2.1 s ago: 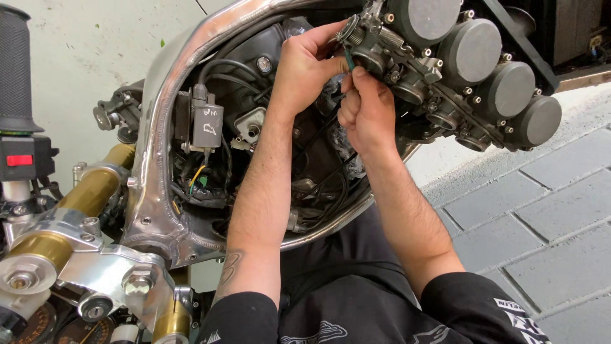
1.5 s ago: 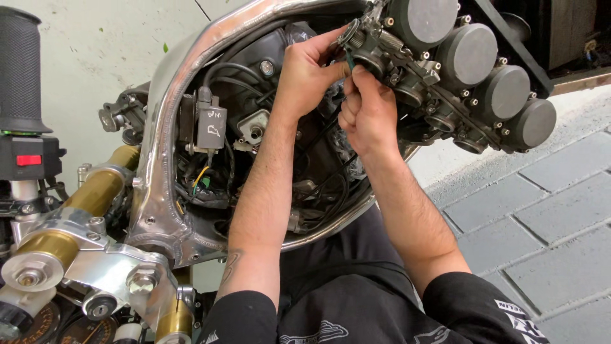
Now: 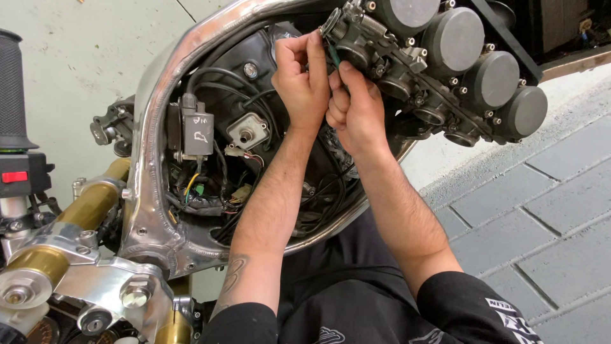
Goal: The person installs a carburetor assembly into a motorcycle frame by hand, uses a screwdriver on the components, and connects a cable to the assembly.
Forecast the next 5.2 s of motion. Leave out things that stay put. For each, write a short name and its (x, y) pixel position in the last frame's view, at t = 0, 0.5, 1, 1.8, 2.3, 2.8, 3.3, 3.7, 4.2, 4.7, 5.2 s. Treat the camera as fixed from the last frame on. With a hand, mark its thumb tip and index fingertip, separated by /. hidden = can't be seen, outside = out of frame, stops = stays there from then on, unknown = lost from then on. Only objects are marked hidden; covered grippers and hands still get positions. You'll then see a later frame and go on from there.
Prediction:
green-handled screwdriver: (334, 56) (334, 62) (335, 62) (338, 65) (337, 68) (344, 70) (338, 73) (336, 70) (334, 67) (335, 65) (329, 56)
left hand: (313, 38)/(312, 45) (313, 37)/(313, 29) (331, 48)/(319, 39) (332, 48)/(332, 48) (333, 51)/(331, 53) (329, 41)/(327, 54) (330, 42)/(327, 55) (328, 40)/(335, 45) (328, 39)/(337, 40) (328, 38)/(331, 42) (310, 36)/(313, 39)
right hand: (346, 65)/(335, 87) (343, 64)/(334, 85) (343, 59)/(337, 85) (346, 60)/(338, 82) (344, 59)/(334, 80) (364, 92)/(362, 89) (374, 105)/(358, 128) (305, 119)/(310, 94) (327, 141)/(330, 103) (335, 83)/(335, 66) (333, 70)/(328, 64)

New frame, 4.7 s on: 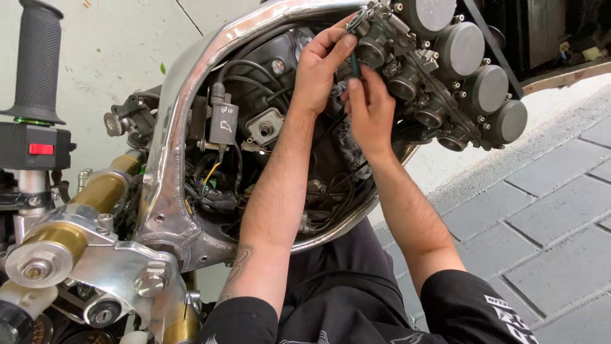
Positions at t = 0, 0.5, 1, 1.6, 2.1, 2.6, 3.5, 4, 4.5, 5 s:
four-carburetor assembly: (437, 71) (437, 71) (437, 71) (437, 71) (437, 71) (431, 71) (430, 61) stops
green-handled screwdriver: (354, 65) (351, 55) (349, 55) (345, 68) (520, 106) (486, 66) (448, 7) (444, 4) (440, 3) (438, 5)
black throttle cable: (327, 132) hidden hidden hidden (331, 130) (324, 135) (322, 132) (315, 140) stops
left hand: (352, 39)/(352, 43) (337, 35)/(338, 39) (335, 34)/(334, 41) (332, 34)/(333, 44) (333, 36)/(338, 39) (332, 33)/(342, 20) (331, 31)/(337, 29) (335, 22)/(339, 16) (331, 20)/(331, 18) (325, 18)/(328, 24)
right hand: (354, 81)/(353, 67) (355, 67)/(348, 64) (354, 67)/(347, 64) (348, 85)/(348, 78) (522, 109)/(506, 104) (414, 81)/(491, 32) (387, 53)/(448, 10) (387, 50)/(446, 9) stops

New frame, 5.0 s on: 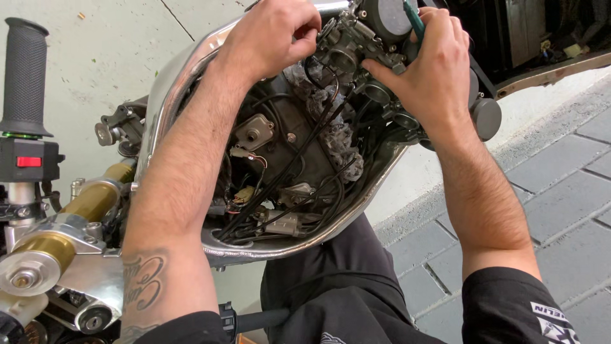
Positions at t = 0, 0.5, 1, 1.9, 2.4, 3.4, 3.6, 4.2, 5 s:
black throttle cable: (303, 146) (302, 147) (301, 147) (294, 147) (283, 145) (286, 142) (286, 143) (281, 135) (273, 136)
left hand: (307, 33)/(310, 38) (316, 40)/(317, 41) (313, 37)/(319, 31) (316, 33)/(319, 32) (319, 35)/(323, 28) (318, 30)/(315, 54) (317, 27)/(314, 49) (302, 6)/(309, 10) outside

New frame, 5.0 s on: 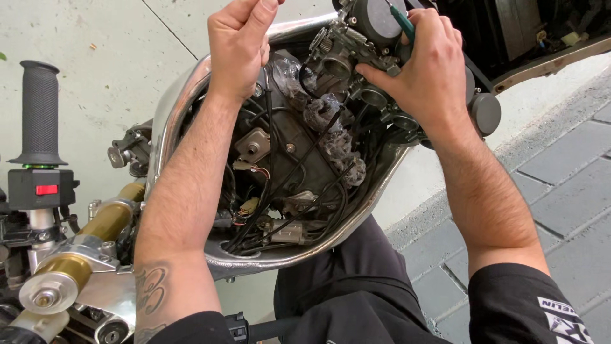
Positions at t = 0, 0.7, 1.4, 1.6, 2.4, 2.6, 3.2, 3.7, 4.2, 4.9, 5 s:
four-carburetor assembly: (403, 72) (402, 72) (397, 75) (395, 76) outside outside outside (586, 111) (571, 105) (548, 97) (543, 97)
green-handled screwdriver: (403, 23) (401, 25) (400, 18) (404, 14) outside outside outside outside outside outside outside
black throttle cable: (272, 148) (271, 149) (294, 172) stops
left hand: (270, 2)/outside outside (264, 3)/(260, 23) (277, 2)/outside (330, 75)/(330, 56) (386, 126)/(394, 131) (497, 163)/(486, 138) (468, 118)/(466, 130) (476, 124)/(464, 128) (455, 110)/(448, 120) (451, 112)/(446, 123)
right hand: (360, 69)/(407, 26) (358, 69)/(405, 26) (373, 83)/(411, 31) (374, 81)/(412, 28) outside outside outside (575, 101)/outside (550, 99)/outside (538, 86)/outside (535, 86)/(605, 44)

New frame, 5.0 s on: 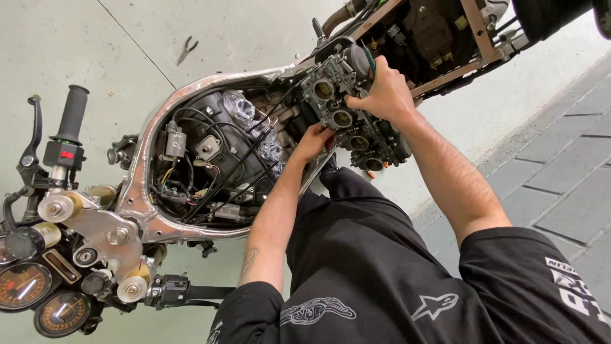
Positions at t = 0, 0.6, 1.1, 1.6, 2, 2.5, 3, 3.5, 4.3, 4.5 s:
green-handled screwdriver: (370, 59) (367, 62) (365, 68) (369, 74) (364, 78) (369, 66) (378, 59) (376, 66) (376, 63) (375, 61)
left hand: (336, 127)/(334, 134) (332, 132)/(334, 126) (331, 127)/(337, 130) (332, 122)/(339, 124) (327, 119)/(333, 116) (328, 118)/(330, 110) (337, 135)/(337, 133) (331, 125)/(331, 135) (325, 129)/(327, 129) (321, 131)/(322, 130)
right hand: (347, 101)/(372, 80) (342, 112)/(368, 84) (344, 115)/(368, 84) (347, 119)/(370, 87) (343, 121)/(365, 90) (344, 110)/(370, 78) (345, 102)/(379, 74) (345, 109)/(377, 81) stops

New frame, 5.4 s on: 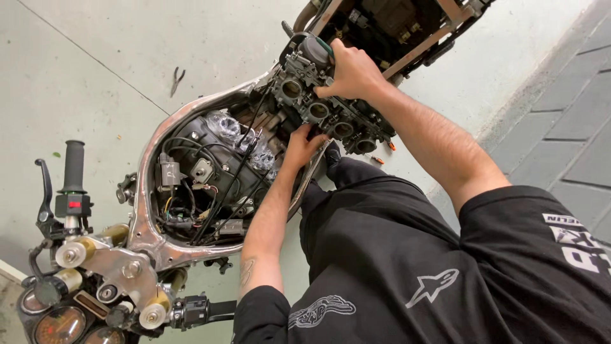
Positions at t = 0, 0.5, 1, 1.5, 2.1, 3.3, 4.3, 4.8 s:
four-carburetor assembly: (329, 98) (333, 99) (330, 103) (331, 105) (332, 106) (314, 99) (285, 118) (276, 128)
green-handled screwdriver: (326, 47) (321, 47) (317, 53) (317, 55) (316, 55) (308, 42) (281, 64) (267, 83)
left hand: (327, 135)/(319, 129) (328, 134)/(316, 136) (328, 135)/(316, 141) (327, 136)/(315, 141) (326, 137)/(315, 142) (306, 121)/(300, 115) (267, 131)/(266, 124) (264, 126)/(266, 121)
right hand: (316, 93)/(333, 66) (314, 92)/(331, 67) (310, 97)/(329, 69) (310, 99)/(327, 69) (308, 100)/(326, 72) (293, 83)/(314, 53) (264, 101)/(294, 64) (256, 115)/(278, 92)

